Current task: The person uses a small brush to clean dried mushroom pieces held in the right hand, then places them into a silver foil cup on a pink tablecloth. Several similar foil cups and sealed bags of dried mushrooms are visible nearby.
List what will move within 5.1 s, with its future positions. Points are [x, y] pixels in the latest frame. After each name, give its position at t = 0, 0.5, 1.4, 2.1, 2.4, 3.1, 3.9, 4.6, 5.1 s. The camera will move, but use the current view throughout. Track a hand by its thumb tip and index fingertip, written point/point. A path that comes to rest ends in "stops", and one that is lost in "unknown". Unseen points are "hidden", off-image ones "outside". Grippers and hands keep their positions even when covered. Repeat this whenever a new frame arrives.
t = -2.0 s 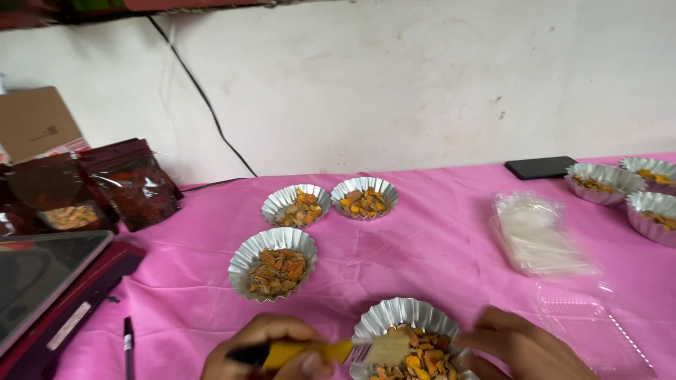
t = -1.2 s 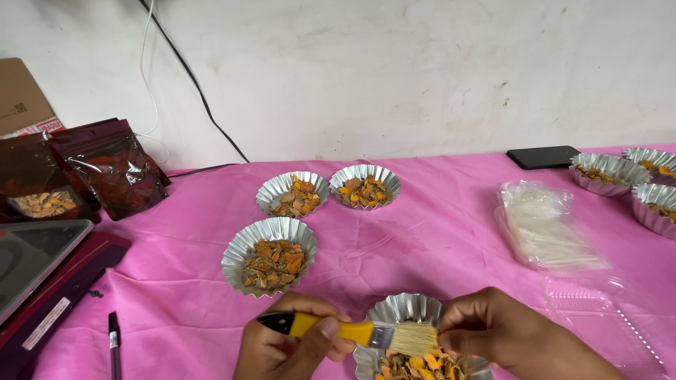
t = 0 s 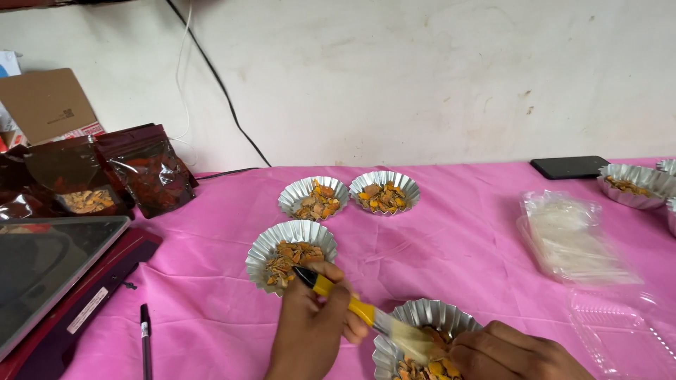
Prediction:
small yellow-handled brush: [361, 310] [360, 309] [350, 295] [360, 316] [358, 315] [365, 314] [385, 330] [369, 302] [367, 308]
clear plastic tray: [623, 338] [623, 338] [623, 338] [622, 333] [599, 350] stops
oval tan dried mushroom piece: hidden hidden [644, 335] [595, 367] stops
yellow-brown dried mushroom piece: hidden hidden hidden hidden hidden hidden [463, 338] [459, 340] [550, 358]
left hand: [344, 285]/[341, 281] [342, 282]/[344, 287] [338, 280]/[343, 287] [353, 299]/[359, 306] [350, 297]/[356, 301] [357, 295]/[362, 303] [375, 317]/[380, 318] [343, 275]/[345, 277] [353, 284]/[356, 291]
right hand: [462, 370]/[450, 354] [460, 374]/[447, 357] [659, 341]/[668, 359] [667, 324]/outside [670, 339]/[664, 316] outside [462, 344]/[457, 348] [470, 368]/[452, 352] [571, 359]/[551, 324]

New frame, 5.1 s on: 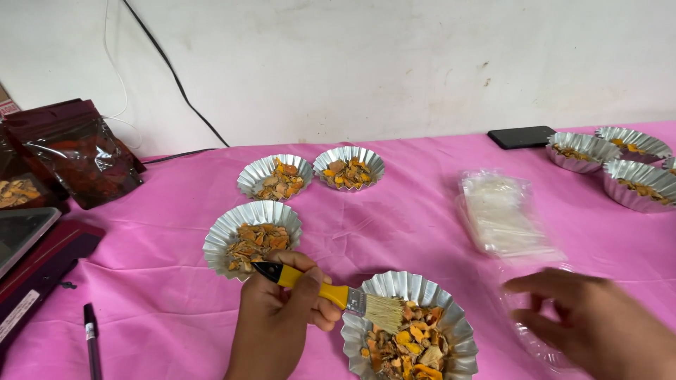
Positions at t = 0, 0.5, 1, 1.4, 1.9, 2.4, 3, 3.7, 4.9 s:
small yellow-handled brush: [330, 292] [322, 292] [323, 293] [324, 293] [335, 294] [335, 294] [324, 278] [343, 291] [323, 293]
yellow-brown dried mushroom piece: [505, 326] [565, 330] stops
long orange dried mushroom piece: hidden hidden hidden [399, 304] [410, 294] [408, 292] [404, 281] [417, 281] [586, 335]
left hand: [315, 270]/[318, 276] [310, 271]/[316, 279] [318, 276]/[317, 281] [321, 277]/[322, 282] [329, 281]/[335, 281] [326, 278]/[330, 282] [303, 264]/[316, 268] [330, 287]/[334, 284] [321, 283]/[323, 284]
right hand: [520, 320]/[503, 289] [403, 314]/[410, 319] [398, 318]/[407, 322] [404, 308]/[399, 311] [407, 304]/[411, 314] [404, 301]/[397, 301] [413, 290]/[407, 285] [413, 293]/[415, 290] [408, 303]/[402, 313]

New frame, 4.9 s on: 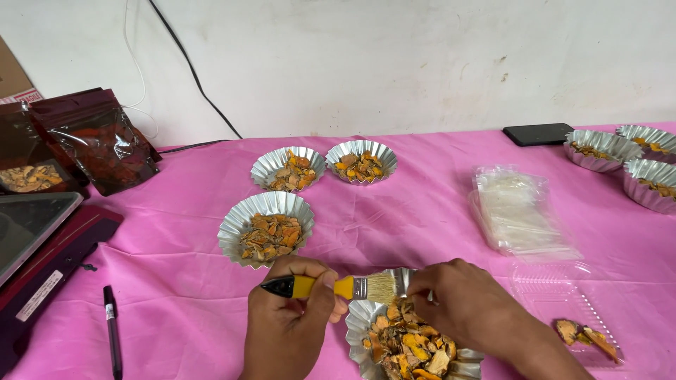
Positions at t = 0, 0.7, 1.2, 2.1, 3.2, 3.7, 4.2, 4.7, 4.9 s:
small yellow-handled brush: [332, 287] [369, 311] [341, 286] [338, 280] [347, 296] [315, 276] [354, 281] [333, 281] [335, 285]
small tan dried mushroom piece: hidden [424, 273] [424, 290] hidden [582, 301] stops
small orange-brown dried mushroom piece: hidden hidden hidden hidden [430, 290] [422, 271] [433, 265] [492, 294] [516, 306]
left hand: [330, 277]/[331, 278] [363, 318]/[366, 313] [322, 260]/[328, 271] [328, 261]/[331, 269] [340, 285]/[341, 288] [290, 266]/[295, 268] [333, 259]/[340, 267] [322, 261]/[326, 270] [325, 267]/[330, 274]
right hand: [417, 301]/[410, 310] [422, 285]/[421, 281] [436, 289]/[424, 289] [532, 313]/[530, 310] [426, 294]/[424, 305] [434, 274]/[423, 273] [441, 268]/[431, 269] [564, 318]/[561, 271] [446, 350]/[432, 346]

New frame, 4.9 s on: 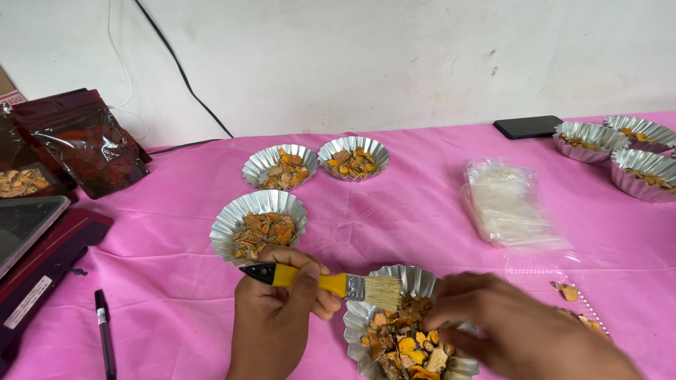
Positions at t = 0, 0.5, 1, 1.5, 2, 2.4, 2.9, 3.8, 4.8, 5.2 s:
small yellow-handled brush: [322, 283] [319, 281] [311, 279] [353, 306] [341, 297] [325, 272] [331, 292] [318, 277] [337, 287] [292, 248]
small orange-brown dried mushroom piece: [503, 299] [562, 326] [562, 326] [562, 326] [562, 326] [562, 326] [562, 326] [562, 326] [562, 326] hidden
bright yellow dried mushroom piece: [407, 345] [408, 345] [404, 332] [409, 272] [412, 274] [421, 288] [478, 288] [543, 309] stops
flat orange dried mushroom piece: hidden hidden hidden hidden hidden hidden hidden [387, 319] [404, 261] [416, 271]
left hand: [311, 266]/[317, 273] [309, 265]/[312, 271] [301, 263]/[305, 271] [350, 300]/[348, 303] [332, 279]/[337, 284] [294, 253]/[302, 258] [312, 260]/[319, 277] [310, 258]/[315, 267] [324, 274]/[331, 279] [257, 243]/[262, 246]
right hand: [436, 344]/[421, 341] [413, 336]/[419, 338] [406, 323]/[396, 332] [414, 275]/[414, 279] [418, 276]/[414, 288] [428, 285]/[419, 281] [491, 281]/[473, 288] [396, 332]/[412, 331] [413, 262]/[407, 272] [427, 268]/[418, 279]

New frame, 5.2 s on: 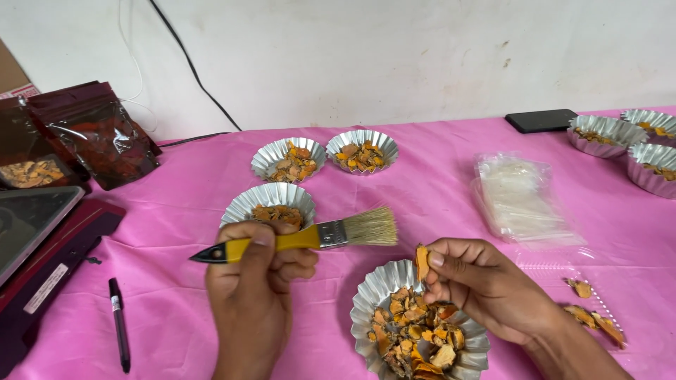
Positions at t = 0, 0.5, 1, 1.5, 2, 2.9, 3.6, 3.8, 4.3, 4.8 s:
small yellow-handled brush: [298, 240] [330, 258] [325, 263] [328, 266] [328, 266] [352, 280] [364, 268] [350, 269] [355, 264] [365, 276]
flat orange dried mushroom piece: [421, 263] [433, 260] [564, 292] [583, 309] stops
large pale dried mushroom piece: [444, 356] [444, 356] [444, 356] [445, 345] [446, 336] [425, 268] [439, 255] [439, 255] [451, 268] [432, 255]
left hand: [263, 234]/[268, 237] [297, 246]/[306, 249] [309, 245]/[315, 254] [316, 248]/[317, 255] [317, 250]/[321, 257] [340, 268]/[344, 269] [353, 264]/[353, 261] [334, 264]/[331, 263] [323, 245]/[328, 252] [368, 278]/[367, 280]
right hand: [433, 262]/[424, 272] [439, 258]/[429, 267] [572, 287]/[570, 299] [448, 354]/[444, 350] [448, 345]/[449, 345] [426, 264]/[420, 272] [439, 253]/[424, 254] [444, 253]/[428, 252] [455, 264]/[435, 262] [431, 256]/[418, 247]

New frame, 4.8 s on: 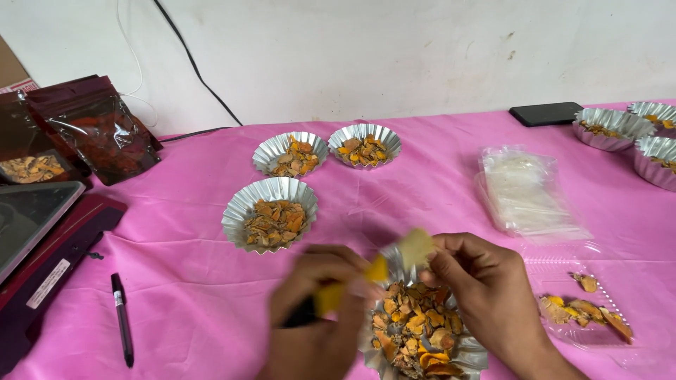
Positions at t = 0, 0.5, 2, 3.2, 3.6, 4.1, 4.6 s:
small yellow-handled brush: [361, 280] [371, 292] [323, 266] [319, 271] [372, 303] [391, 301] [353, 272]
large pale dried mushroom piece: [431, 256] [424, 260] [558, 313] stops
pale orange dried mushroom piece: hidden hidden hidden [411, 297] [420, 256] [420, 252] [442, 268]
left hand: [365, 282]/[364, 283] [372, 293]/[367, 294] [311, 248]/[312, 257] [312, 259]/[310, 266] [367, 303]/[362, 304] [394, 316]/[388, 311] [339, 271]/[335, 265]
right hand: [431, 257]/[417, 247] [429, 262]/[418, 248] [527, 285]/[517, 287] [414, 293]/[419, 303] [430, 257]/[423, 267] [433, 259]/[420, 266] [445, 261]/[424, 258]

